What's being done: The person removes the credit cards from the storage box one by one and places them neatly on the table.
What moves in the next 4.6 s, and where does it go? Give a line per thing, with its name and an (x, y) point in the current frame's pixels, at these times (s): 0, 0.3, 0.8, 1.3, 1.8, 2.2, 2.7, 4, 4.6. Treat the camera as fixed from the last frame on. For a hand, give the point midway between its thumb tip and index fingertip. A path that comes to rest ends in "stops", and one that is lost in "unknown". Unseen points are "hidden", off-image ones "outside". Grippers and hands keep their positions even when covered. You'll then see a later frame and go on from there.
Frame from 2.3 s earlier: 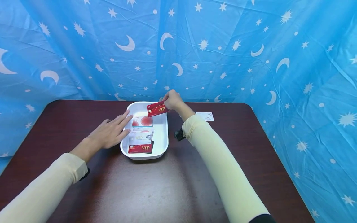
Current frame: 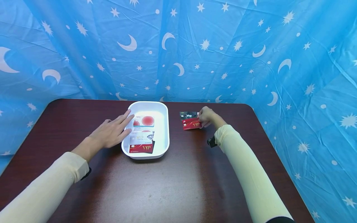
right hand: (194, 119) (195, 121) (194, 121) (194, 122) (194, 118) (189, 108) (176, 97) (148, 108) (146, 110)

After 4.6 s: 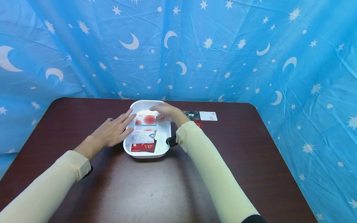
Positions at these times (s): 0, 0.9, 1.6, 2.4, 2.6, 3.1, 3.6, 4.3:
white card with red circles: (146, 120) (144, 119) (144, 119) (146, 120) (150, 118) (162, 111) (177, 107) (199, 111)
right hand: (148, 109) (147, 111) (146, 115) (146, 115) (150, 113) (163, 106) (180, 103) (202, 108)

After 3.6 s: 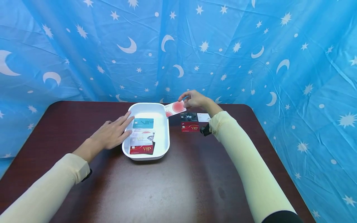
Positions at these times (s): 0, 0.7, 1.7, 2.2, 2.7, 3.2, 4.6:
white card with red circles: (175, 108) (197, 113) (208, 122) (210, 124) (210, 125) stops
right hand: (177, 105) (199, 109) (210, 119) (213, 120) (212, 122) (210, 123) (209, 124)

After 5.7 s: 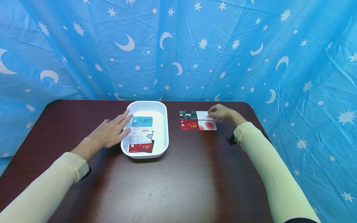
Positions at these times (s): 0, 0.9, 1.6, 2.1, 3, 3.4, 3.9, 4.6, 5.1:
teal VIP card: (142, 121) (142, 121) (142, 121) (142, 121) (141, 121) (141, 121) (140, 122) (145, 117) (156, 111)
right hand: (204, 115) (166, 103) (148, 107) (145, 110) (144, 112) (144, 112) (143, 116) (146, 112) (158, 106)

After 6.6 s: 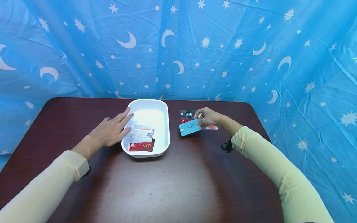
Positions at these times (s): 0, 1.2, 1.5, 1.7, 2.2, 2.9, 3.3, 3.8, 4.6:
teal VIP card: (190, 127) (193, 133) (193, 134) (192, 134) (192, 135) (196, 134) stops
right hand: (192, 122) (195, 132) (195, 131) (196, 131) (195, 131) (194, 126) (184, 112) (165, 110) (149, 121)

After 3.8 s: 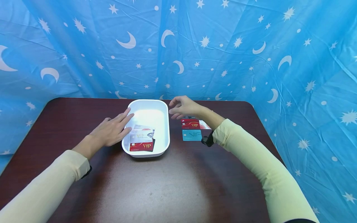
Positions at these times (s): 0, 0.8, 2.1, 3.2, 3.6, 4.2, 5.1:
white VIP card with diamond picture: (142, 136) (142, 136) (142, 136) (141, 135) (141, 134) (140, 133) (151, 121)
right hand: (165, 110) (149, 121) (142, 126) (142, 124) (141, 125) (142, 128) (153, 115)

